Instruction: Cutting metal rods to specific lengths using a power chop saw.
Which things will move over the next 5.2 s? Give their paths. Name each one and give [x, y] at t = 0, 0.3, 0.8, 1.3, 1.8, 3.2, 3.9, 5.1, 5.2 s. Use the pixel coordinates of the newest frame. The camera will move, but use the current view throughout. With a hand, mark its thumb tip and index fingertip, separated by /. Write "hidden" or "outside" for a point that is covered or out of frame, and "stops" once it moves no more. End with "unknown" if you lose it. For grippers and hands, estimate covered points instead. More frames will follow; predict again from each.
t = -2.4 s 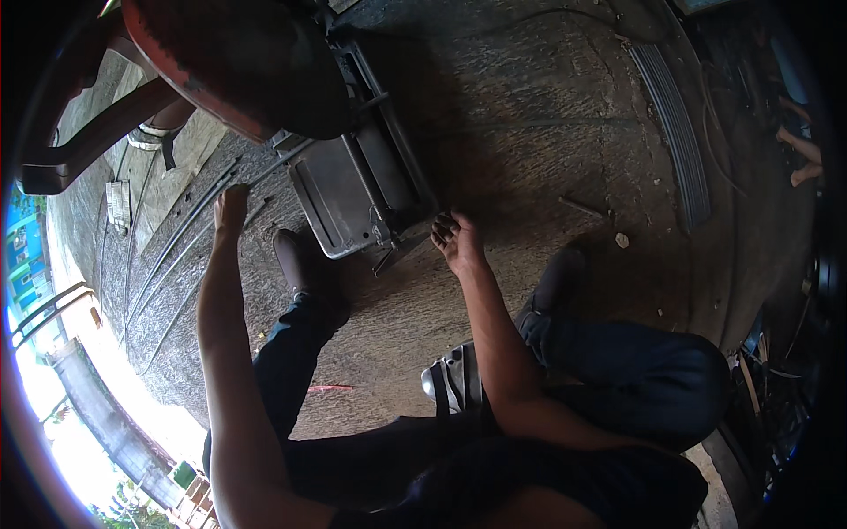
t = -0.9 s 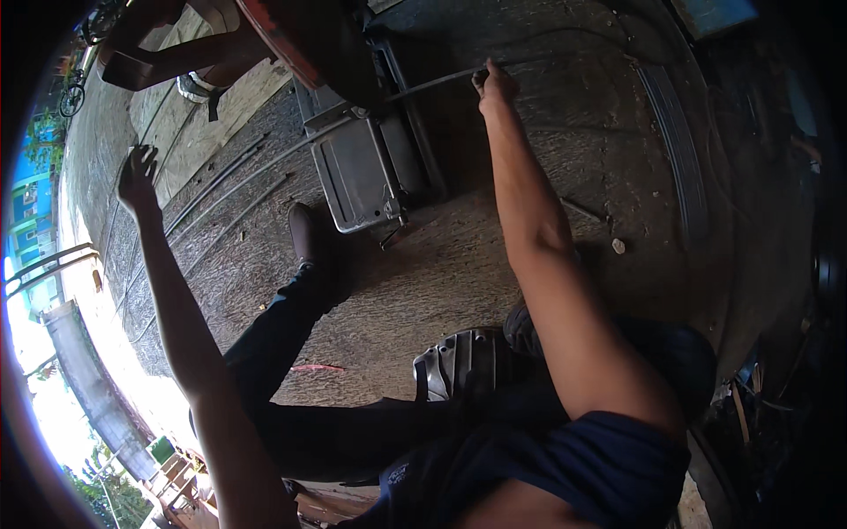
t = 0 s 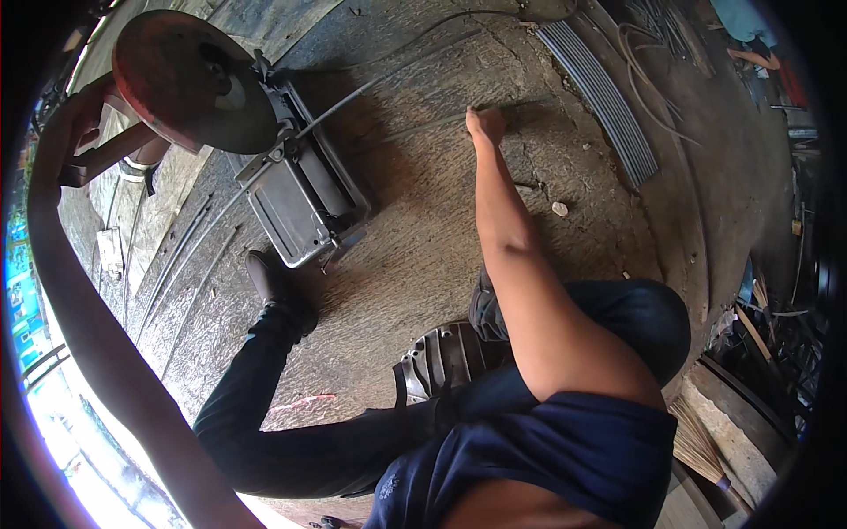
long metal rod: [296, 136] [296, 136] [296, 136] [296, 136] [298, 136] [306, 132] [309, 128] stops
short metal rod: [463, 116] [458, 116] [410, 84] [390, 81] [390, 81] [404, 72] stops
right hand: [471, 109]/[477, 120] [472, 99]/[474, 106] [440, 70]/[437, 72] [414, 62]/[415, 62] [406, 60]/[410, 60] [417, 57]/[416, 58] [420, 56]/[416, 58] stops

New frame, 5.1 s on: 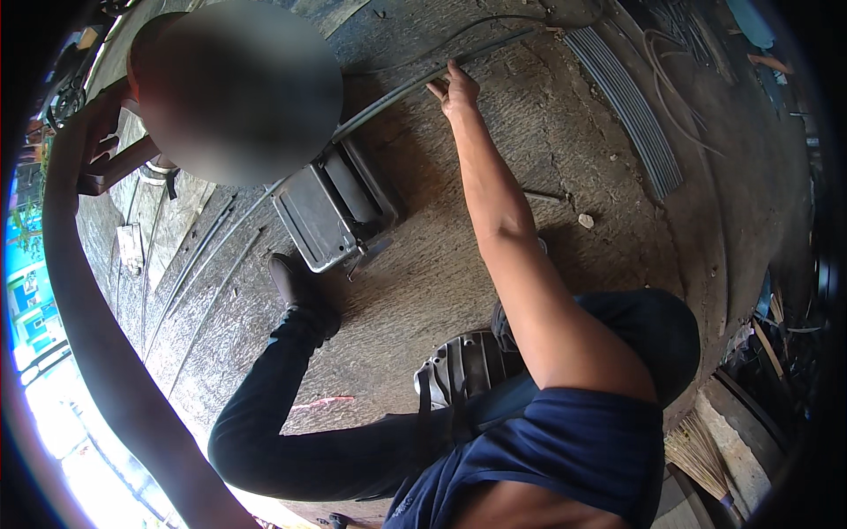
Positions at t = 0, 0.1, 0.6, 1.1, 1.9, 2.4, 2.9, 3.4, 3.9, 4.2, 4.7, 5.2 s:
chop saw head with red blade guard: [212, 87] [212, 87] [212, 87] [212, 88] [219, 112] [254, 146] [262, 149] stops
left hand: [91, 109]/[101, 112] [93, 106]/[102, 111] [96, 103]/[106, 109] [93, 105]/[103, 109] [105, 127]/[112, 127] [198, 220]/[160, 203] [217, 232]/[175, 219] stops
right hand: [452, 59]/[444, 64] [452, 59]/[445, 64] [453, 61]/[446, 62] [453, 60]/[445, 61] [448, 60]/[446, 62] [449, 57]/[446, 56] [448, 56]/[448, 56] [445, 55]/[451, 56] [446, 56]/[454, 60] [448, 53]/[450, 57] [461, 57]/[464, 60] [455, 60]/[459, 62]

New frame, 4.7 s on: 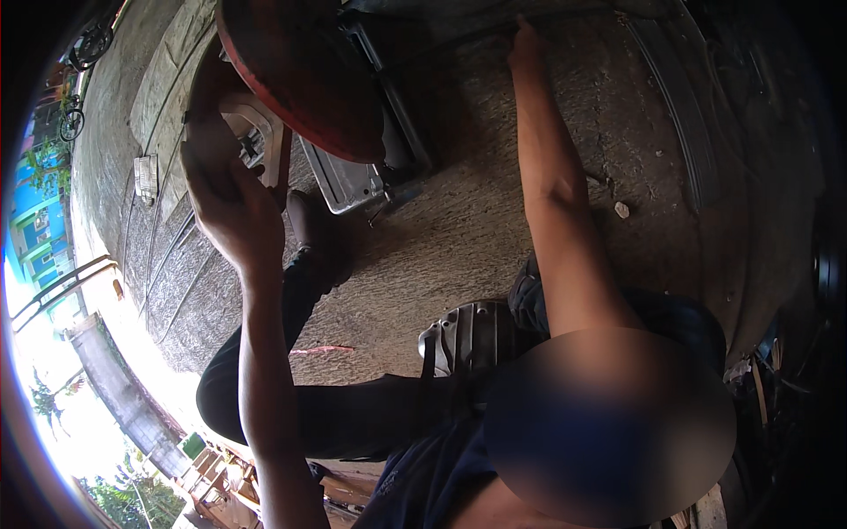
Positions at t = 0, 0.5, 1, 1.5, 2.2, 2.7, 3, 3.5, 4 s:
left hand: [237, 159]/[189, 142] [235, 159]/[188, 141] [235, 161]/[192, 142] [216, 150]/[194, 130] [218, 151]/[196, 135] [238, 160]/[200, 142] stops
right hand: [519, 19]/[521, 23] [512, 21]/[515, 25] [509, 20]/[512, 23] [507, 20]/[510, 22] [504, 36]/[505, 16] [506, 18]/[507, 20] [504, 17]/[507, 20] [504, 16]/[508, 24] [492, 18]/[505, 29]

